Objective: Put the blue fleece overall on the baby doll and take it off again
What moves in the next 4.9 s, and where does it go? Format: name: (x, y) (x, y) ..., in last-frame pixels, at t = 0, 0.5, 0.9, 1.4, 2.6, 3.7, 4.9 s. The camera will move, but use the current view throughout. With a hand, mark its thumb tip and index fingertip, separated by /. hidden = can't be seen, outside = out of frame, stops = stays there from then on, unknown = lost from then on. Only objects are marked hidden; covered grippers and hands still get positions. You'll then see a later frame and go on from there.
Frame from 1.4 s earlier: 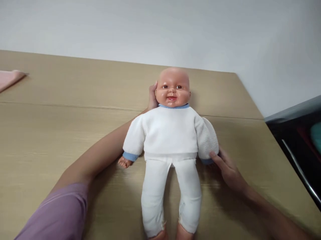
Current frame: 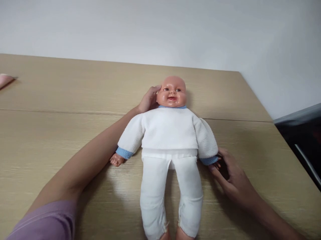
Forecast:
blue fleece overall: hidden hidden hidden hidden hidden (191, 228) outside
left hand: (161, 83)/(171, 87) (164, 84)/(174, 89) (164, 84)/(172, 85) (165, 85)/(174, 87) (141, 96)/(147, 97) outside/(167, 233) outside
right hand: (209, 164)/(208, 153) (210, 164)/(208, 154) (210, 164)/(208, 153) (210, 164)/(208, 153) (207, 158)/(206, 150) (213, 217)/(205, 204) (197, 205)/(199, 197)

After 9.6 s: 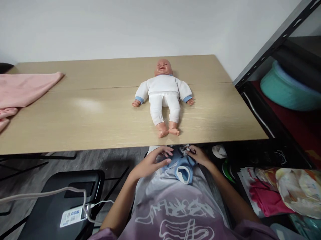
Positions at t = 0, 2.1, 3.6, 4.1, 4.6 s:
blue fleece overall: (180, 163) (155, 52) (155, 73) (155, 73) (159, 82)
left hand: (171, 160)/(172, 153) (159, 54)/(151, 59) unknown
right hand: (184, 152)/(189, 153) (171, 89)/(172, 86) (166, 89)/(161, 89) (169, 101)/(159, 98) (168, 111)/(162, 98)

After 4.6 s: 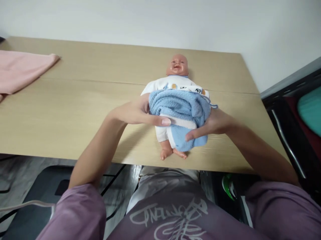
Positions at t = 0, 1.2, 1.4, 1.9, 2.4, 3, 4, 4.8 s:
blue fleece overall: (181, 112) (175, 129) (174, 138) (174, 140) (171, 124) (178, 128) (183, 129) (183, 131)
left hand: (175, 134)/(170, 119) (163, 128)/(161, 124) (161, 137)/(161, 132) (160, 137)/(161, 134) (159, 122)/(158, 120) (159, 113)/(155, 115) (181, 134)/(180, 128) (175, 140)/(181, 130)
right hand: (181, 137)/(174, 112) (174, 126)/(176, 123) (171, 136)/(173, 132) (171, 140)/(171, 130) (171, 130)/(171, 123) (194, 124)/(196, 118) (189, 132)/(190, 132) (189, 140)/(190, 139)

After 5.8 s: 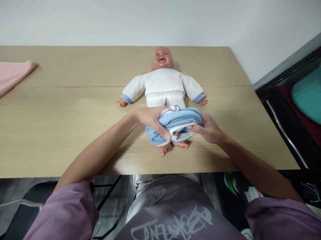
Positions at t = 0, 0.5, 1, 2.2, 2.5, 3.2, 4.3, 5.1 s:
blue fleece overall: (177, 124) (180, 136) (181, 139) (180, 128) (177, 130) (170, 114) (166, 117) (166, 113)
left hand: (170, 146)/(173, 131) (179, 149)/(177, 149) (175, 140)/(175, 132) (177, 136)/(180, 124) (170, 139)/(176, 121) (155, 107)/(150, 108) (143, 100)/(142, 107) (150, 92)/(146, 98)
right hand: (181, 127)/(180, 123) (182, 144)/(180, 134) (191, 150)/(196, 154) (189, 134)/(192, 122) (192, 134)/(191, 125) (182, 98)/(185, 102) (186, 103)/(188, 107) (181, 92)/(186, 100)

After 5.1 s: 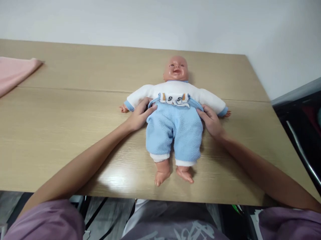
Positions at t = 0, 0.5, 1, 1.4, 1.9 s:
left hand: (160, 105)/(154, 108) (153, 111)/(151, 111) (152, 100)/(148, 105) (158, 108)/(153, 108) (154, 100)/(155, 103)
right hand: (194, 107)/(198, 114) (192, 116)/(195, 116) (197, 106)/(197, 108) stops

